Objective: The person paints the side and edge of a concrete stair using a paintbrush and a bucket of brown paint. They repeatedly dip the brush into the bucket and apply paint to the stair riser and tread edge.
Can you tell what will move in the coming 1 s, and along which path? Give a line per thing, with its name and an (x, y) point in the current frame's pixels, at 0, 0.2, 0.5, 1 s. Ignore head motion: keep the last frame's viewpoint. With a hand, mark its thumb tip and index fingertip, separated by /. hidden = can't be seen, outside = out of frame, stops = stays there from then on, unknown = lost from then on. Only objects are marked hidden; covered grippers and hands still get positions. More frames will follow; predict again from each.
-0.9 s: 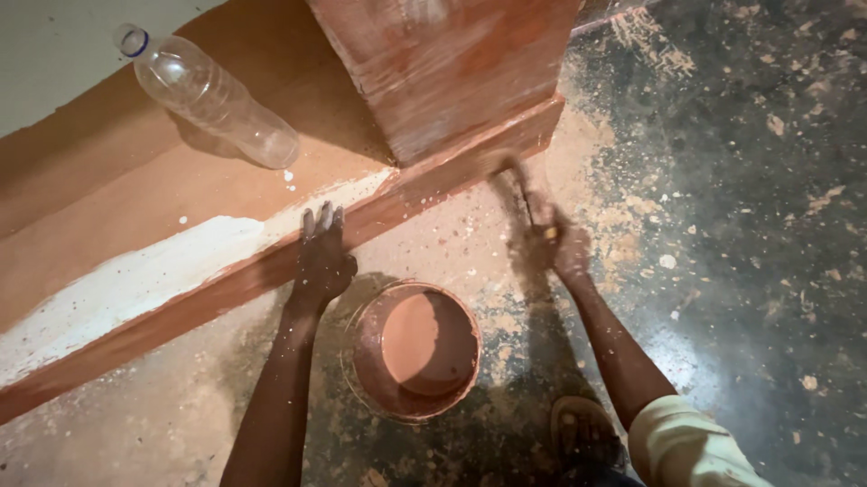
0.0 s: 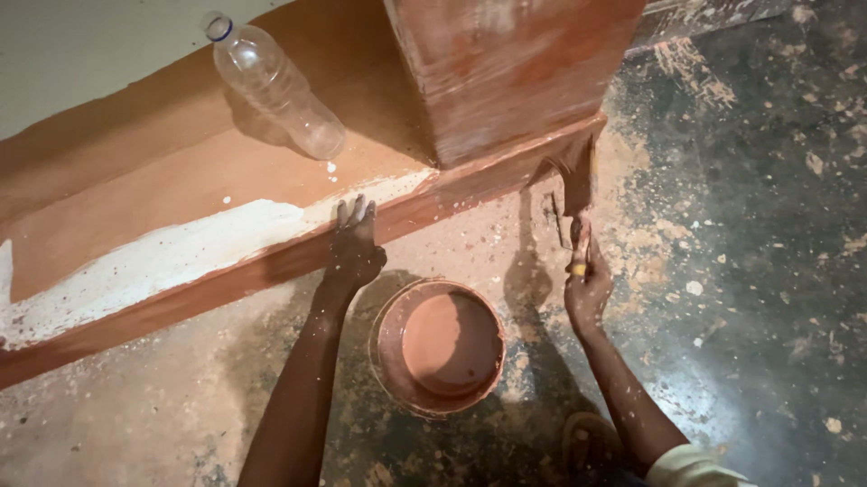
paintbrush with yellow-tipped handle: (581, 214) (488, 242) (490, 255) (510, 345)
left hand: (374, 249)/(369, 204) (383, 246)/(378, 200) (375, 234)/(358, 188) (386, 344)/(359, 318)
right hand: (571, 254)/(580, 228) (523, 282)/(518, 253) (525, 297)/(515, 260) (573, 369)/(549, 334)

